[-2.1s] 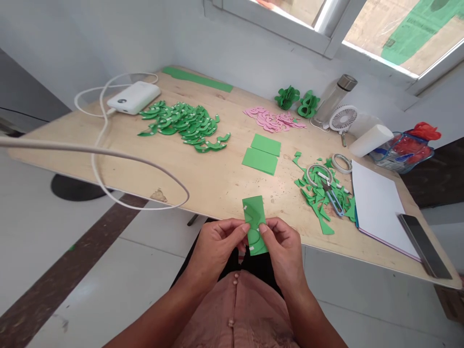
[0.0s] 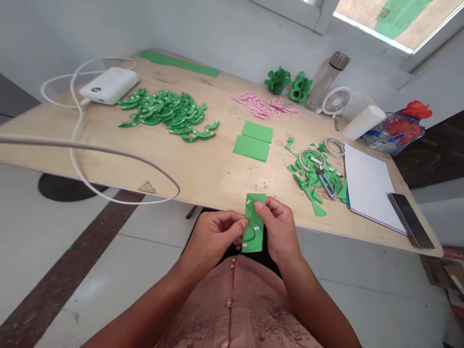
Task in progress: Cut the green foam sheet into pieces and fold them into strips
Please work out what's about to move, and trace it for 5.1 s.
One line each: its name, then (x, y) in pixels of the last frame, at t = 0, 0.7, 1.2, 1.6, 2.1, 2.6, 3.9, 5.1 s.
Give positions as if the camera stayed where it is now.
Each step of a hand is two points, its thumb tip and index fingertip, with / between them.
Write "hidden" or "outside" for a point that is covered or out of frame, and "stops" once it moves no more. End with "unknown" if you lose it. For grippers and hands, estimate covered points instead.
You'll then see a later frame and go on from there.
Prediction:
green strip with curved cutouts and white tape tabs: (254, 223) (247, 198) (248, 197) (229, 164) (221, 158) (222, 157) (233, 169) (226, 151)
left hand: (250, 221)/(249, 235) (243, 201)/(243, 211) (245, 200)/(243, 212) (224, 163)/(225, 170) (215, 153)/(217, 162) (214, 154)/(216, 163) (234, 164)/(229, 174) (214, 141)/(215, 143)
right hand: (255, 203)/(253, 212) (247, 218)/(248, 228) (247, 216)/(249, 228) (259, 197)/(254, 191) (228, 177)/(218, 170) (225, 178)/(216, 169) (250, 173)/(250, 163) (229, 148)/(234, 139)

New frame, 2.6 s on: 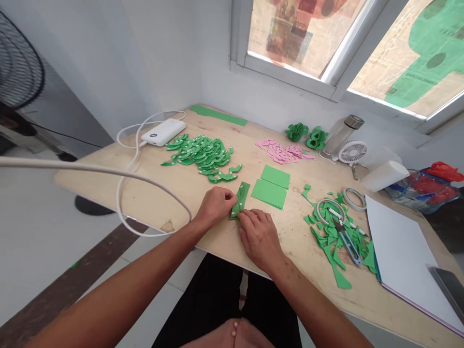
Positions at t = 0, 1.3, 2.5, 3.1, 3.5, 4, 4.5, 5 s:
green strip with curved cutouts and white tape tabs: (240, 200) (250, 215) (244, 193) (240, 183) stops
left hand: (235, 200)/(235, 209) (254, 217)/(247, 225) (237, 189)/(237, 188) (233, 195)/(239, 188) (234, 197)/(240, 189) (239, 194)/(244, 190) (260, 203)/(266, 200) (262, 204)/(264, 201)
right hand: (242, 227)/(235, 216) (268, 226)/(269, 214) (249, 194)/(254, 185) (244, 189)/(246, 180) (248, 188)/(247, 181) (277, 207)/(275, 199) (275, 206)/(274, 206) (276, 204)/(274, 207)

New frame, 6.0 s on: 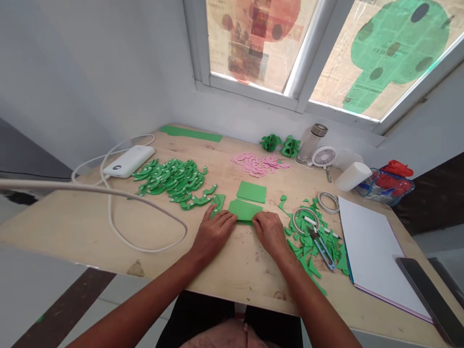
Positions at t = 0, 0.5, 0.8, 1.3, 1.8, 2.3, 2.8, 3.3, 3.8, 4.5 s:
plain green foam sheet: (245, 211) (243, 215) (243, 222) (244, 221) (245, 211) (241, 224) (238, 242) stops
left hand: (234, 223)/(239, 220) (231, 224)/(235, 228) (233, 235)/(235, 238) (233, 232)/(237, 235) (238, 219)/(239, 223) (231, 231)/(235, 238) (223, 247)/(228, 250) (225, 269)/(237, 261) (235, 275)/(242, 257) (235, 274)/(242, 256)
right hand: (255, 219)/(254, 225) (254, 228)/(251, 231) (256, 237)/(253, 242) (256, 237)/(254, 244) (254, 224)/(254, 230) (255, 241)/(250, 248) (254, 253)/(250, 259) (255, 245)/(252, 250) (257, 245)/(254, 240) (257, 243)/(254, 239)

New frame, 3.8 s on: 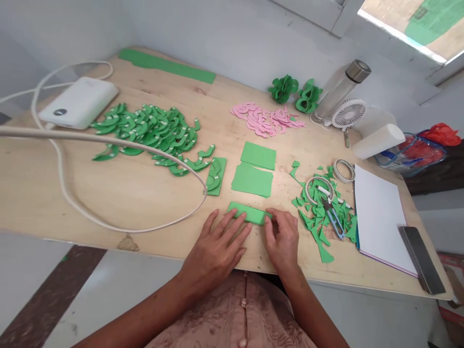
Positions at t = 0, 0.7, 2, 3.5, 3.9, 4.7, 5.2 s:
right hand: (269, 218)/(265, 212) (268, 216)/(264, 211) (259, 237)/(251, 225) stops

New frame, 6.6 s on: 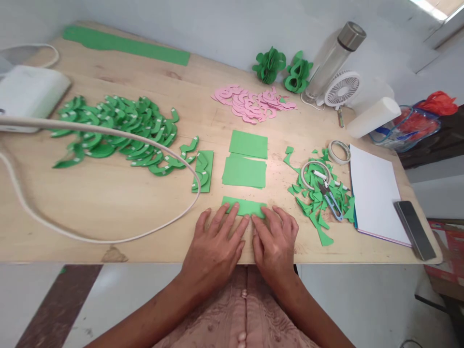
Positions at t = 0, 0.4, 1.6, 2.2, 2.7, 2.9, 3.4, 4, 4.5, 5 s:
left hand: (242, 240)/(249, 219) (243, 240)/(249, 219) (243, 240)/(249, 218) (243, 242)/(249, 219) (245, 240)/(248, 218) (234, 239)/(235, 216) (222, 238)/(224, 212) (234, 239)/(238, 215) (233, 240)/(236, 215) (233, 219)/(242, 209)
right hand: (259, 231)/(252, 219) (262, 233)/(254, 219) (261, 233)/(255, 216) (260, 239)/(257, 219) (260, 237)/(257, 218) (260, 239)/(257, 219) (260, 238)/(258, 219) (258, 237)/(255, 217) (265, 240)/(262, 221) (278, 240)/(275, 222)

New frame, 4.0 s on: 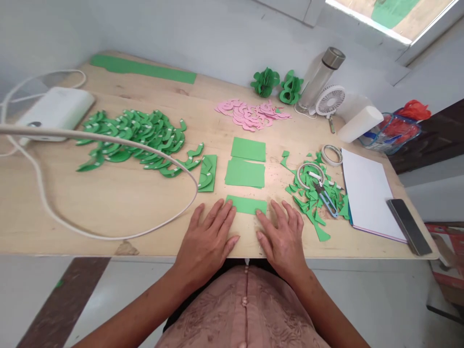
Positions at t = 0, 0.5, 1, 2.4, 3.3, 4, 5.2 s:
plain green foam sheet: (246, 205) (246, 205) (248, 207) (233, 201) (216, 188) (211, 186) (215, 175)
left hand: (236, 233)/(240, 211) (235, 233)/(237, 211) (235, 215)/(243, 206) (215, 207)/(220, 202) (214, 209)/(216, 203) (210, 210)/(214, 201) (223, 193)/(225, 200)
right hand: (258, 232)/(255, 213) (264, 235)/(262, 217) (277, 233)/(274, 217) (240, 208)/(231, 203) (241, 192)/(237, 183) (251, 194)/(248, 193) (250, 197)/(249, 199)

